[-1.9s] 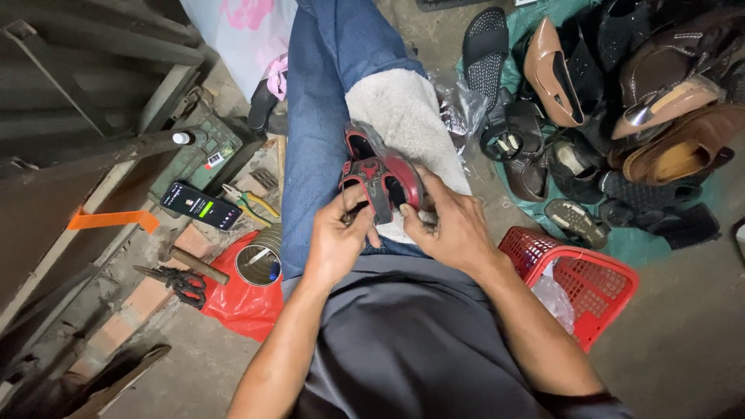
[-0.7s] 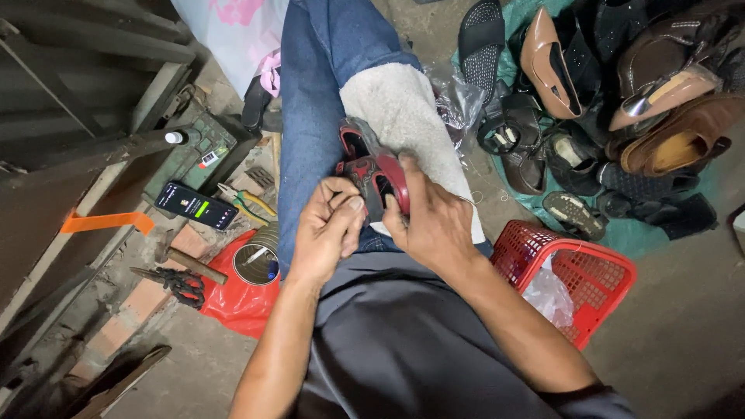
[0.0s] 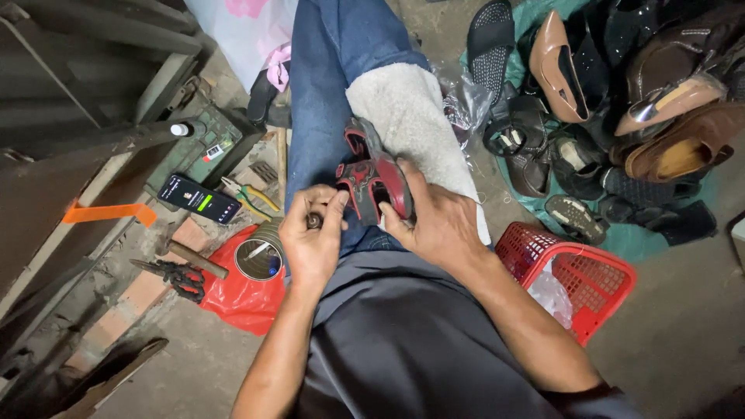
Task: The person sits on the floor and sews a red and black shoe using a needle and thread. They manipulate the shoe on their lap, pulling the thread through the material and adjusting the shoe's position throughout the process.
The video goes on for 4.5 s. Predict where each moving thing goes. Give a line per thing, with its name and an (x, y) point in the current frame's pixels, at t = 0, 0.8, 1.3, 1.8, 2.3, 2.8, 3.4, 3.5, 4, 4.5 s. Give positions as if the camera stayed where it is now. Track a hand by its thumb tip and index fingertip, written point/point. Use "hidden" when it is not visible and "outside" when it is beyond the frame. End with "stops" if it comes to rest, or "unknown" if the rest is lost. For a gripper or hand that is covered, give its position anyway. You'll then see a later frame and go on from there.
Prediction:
red and black sandal: (375, 177) (363, 175) (371, 175) (381, 169) (395, 162) (350, 185) (370, 190) (377, 189) stops
sewing awl needle: (314, 220) (333, 222) (334, 221) (365, 204) (293, 240) hidden hidden hidden hidden (170, 209)
black thread: hidden hidden hidden hidden hidden hidden (413, 200) (423, 197) (470, 210) (313, 217)
left hand: (343, 193)/(335, 194) (356, 208)/(363, 200) (360, 211)/(363, 208) (387, 192)/(394, 188) (327, 242)/(329, 243) (170, 308)/(173, 311) (346, 234)/(355, 213) (350, 243)/(368, 217) (328, 235)/(336, 218) (187, 216)/(142, 200)
right hand: (385, 206)/(399, 162) (384, 209)/(404, 190) (385, 211)/(406, 189) (403, 197)/(417, 190) (426, 183)/(429, 182) (403, 221)/(416, 229) (530, 178)/(530, 213) (607, 187)/(603, 213) (670, 194)/(655, 218) (577, 167)/(572, 178)

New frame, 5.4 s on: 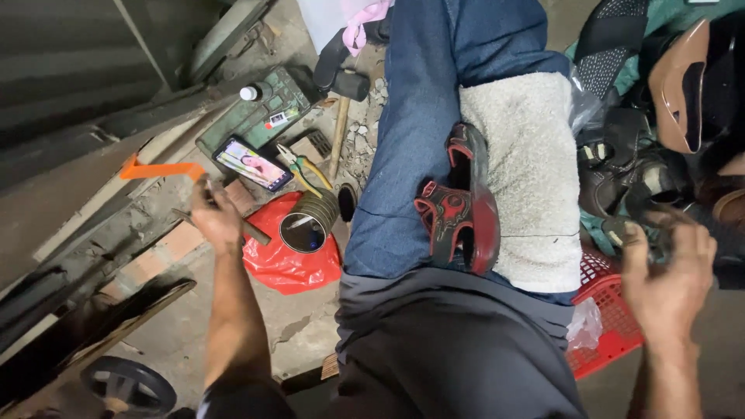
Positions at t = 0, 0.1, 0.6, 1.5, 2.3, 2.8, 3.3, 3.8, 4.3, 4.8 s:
red and black sandal: (463, 204) (463, 204) (463, 204) (503, 195) (506, 188) (504, 185) (494, 192) (475, 200) (419, 206) (457, 203)
sewing awl needle: (209, 192) hidden hidden hidden hidden hidden hidden (457, 225) stops
black thread: (530, 236) (530, 236) (530, 236) (530, 236) (530, 236) hidden hidden hidden (503, 207) hidden
left hand: (215, 189)/(211, 179) (238, 207)/(233, 199) (310, 222)/(313, 219) (479, 277)/(512, 244) (510, 252)/(544, 234) (483, 259)/(512, 229) (478, 256)/(505, 222) (449, 235)/(457, 204) (401, 241)/(400, 228) (450, 242)/(447, 222)
right hand: (635, 232)/(652, 223) (581, 230)/(608, 208) (518, 250)/(524, 281) (548, 246)/(555, 234) (557, 224)/(558, 229) (528, 226)/(558, 236) (512, 241)/(543, 245) (471, 248)/(515, 229) (622, 268)/(603, 269) (567, 260)/(555, 254)

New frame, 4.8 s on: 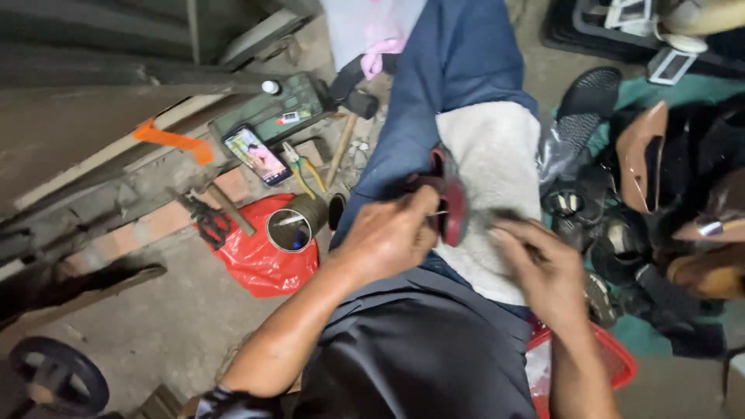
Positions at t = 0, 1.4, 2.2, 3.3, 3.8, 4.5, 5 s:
red and black sandal: (442, 196) (431, 200) (411, 202) (432, 202) (429, 198) (430, 194) (442, 188)
sewing awl needle: (438, 214) (432, 222) (349, 233) (429, 224) (421, 251) (446, 228) (462, 235)
black thread: hidden hidden (366, 222) (477, 209) (473, 207) (475, 209) (488, 202)
left hand: (433, 228)/(432, 209) (432, 233)/(422, 225) (363, 243)/(337, 229) (430, 228)/(418, 211) (444, 256)/(441, 253) (431, 226)/(411, 251) (435, 219)/(445, 208)
right hand: (531, 256)/(521, 250) (493, 246)/(492, 218) (447, 234)/(447, 210) (432, 253)/(464, 201) (446, 244)/(460, 195) (438, 237)/(462, 195) (438, 231)/(477, 183)

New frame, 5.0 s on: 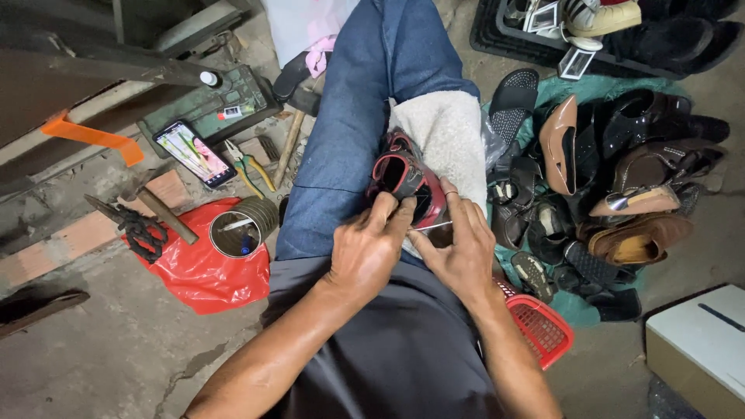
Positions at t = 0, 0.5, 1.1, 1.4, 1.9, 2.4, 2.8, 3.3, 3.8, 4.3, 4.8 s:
red and black sandal: (407, 182) (416, 182) (421, 190) (425, 191) (430, 200) (428, 196) (418, 211) (473, 261) (466, 234) (458, 234) (453, 239)
sewing awl needle: (428, 227) (444, 217) (170, 236) (424, 240) (433, 270) (438, 255) (437, 258) (501, 295) (483, 270) (471, 271) (483, 281)
black thread: (451, 193) (459, 194) (467, 188) (469, 192) (480, 214) (488, 210) hidden hidden hidden hidden hidden
left hand: (401, 213)/(410, 202) (422, 198)/(419, 206) (172, 249)/(159, 234) (412, 232)/(414, 197) (422, 250)/(416, 265) (418, 253)/(448, 229) (416, 258)/(436, 234) (500, 306)/(537, 298) (491, 287)/(518, 278) (478, 284)/(507, 270) (475, 292)/(503, 265)
right hand: (405, 225)/(440, 175) (426, 234)/(449, 179) (429, 230)/(460, 176) (428, 232)/(458, 178) (497, 219)/(502, 236) (536, 229)/(543, 231) (465, 240)/(470, 231) (594, 338)/(627, 288) (500, 281)/(527, 247) (494, 272)/(511, 253) (503, 268)/(507, 248)

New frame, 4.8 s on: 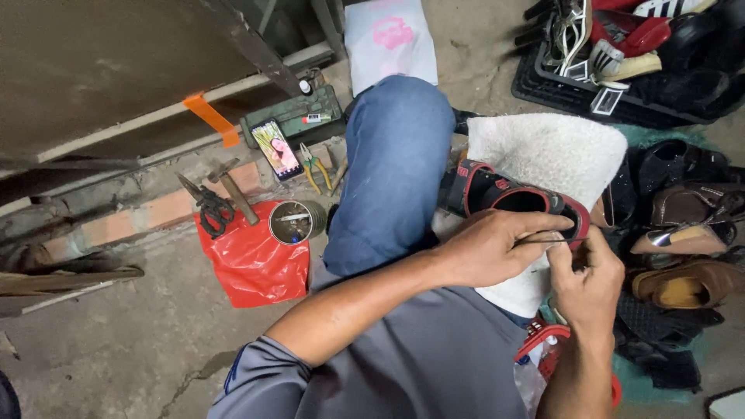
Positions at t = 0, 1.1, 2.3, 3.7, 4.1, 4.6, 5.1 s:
red and black sandal: (518, 204) (504, 201) (500, 190) (465, 184) (481, 186) (472, 197) (451, 187)
sewing awl needle: (545, 241) hidden (518, 188) (454, 176) (480, 179) (461, 187) (347, 211)
black thread: hidden (416, 191) hidden hidden (547, 187) (526, 177) (398, 195)
left hand: (537, 249)/(564, 227) (486, 233)/(514, 205) (469, 210)/(508, 186) (442, 184)/(449, 171) (480, 186)/(470, 178) (467, 199)/(447, 180) (364, 223)/(333, 200)
right hand: (558, 248)/(562, 232) (544, 228)/(536, 215) (517, 208)/(536, 210) (511, 191)/(523, 169) (563, 218)/(548, 215) (525, 206)/(525, 178) (502, 205)/(490, 197)

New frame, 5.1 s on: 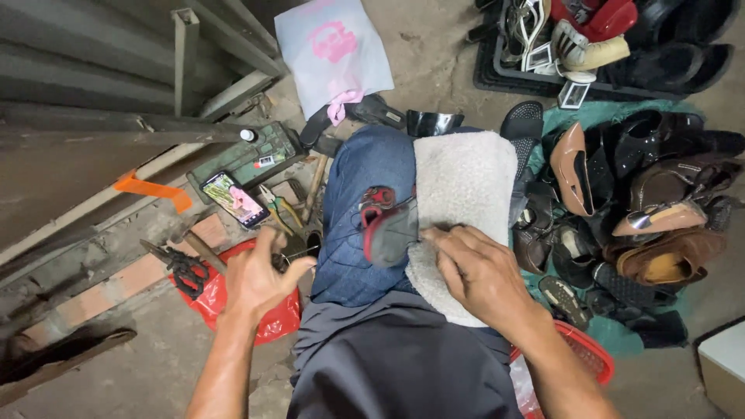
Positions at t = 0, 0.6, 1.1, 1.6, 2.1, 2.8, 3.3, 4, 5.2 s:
red and black sandal: (388, 226) (394, 237) (399, 238) (410, 238) (432, 227) (406, 230) (410, 228) (406, 222) (439, 238)
sewing awl needle: (296, 255) (318, 251) (341, 248) (405, 265) (440, 260) (160, 295) (242, 283) (393, 262) hidden
black thread: (338, 239) (456, 254) (449, 248) (441, 242) (476, 231) (454, 239) (478, 236) (418, 227) hidden
left hand: (314, 265)/(281, 244) (328, 248)/(325, 260) (367, 241)/(372, 227) (387, 256)/(374, 272) (411, 236)/(413, 244) (195, 284)/(193, 290) (379, 252)/(390, 235) (382, 251)/(396, 244) (281, 212)/(293, 219)
right hand: (439, 243)/(425, 235) (546, 292)/(555, 269) (537, 316)/(532, 343) (406, 273)/(421, 217) (439, 269)/(456, 208) (474, 244)/(481, 269) (531, 247)/(543, 257) (495, 268)/(501, 295) (466, 261)/(493, 267)

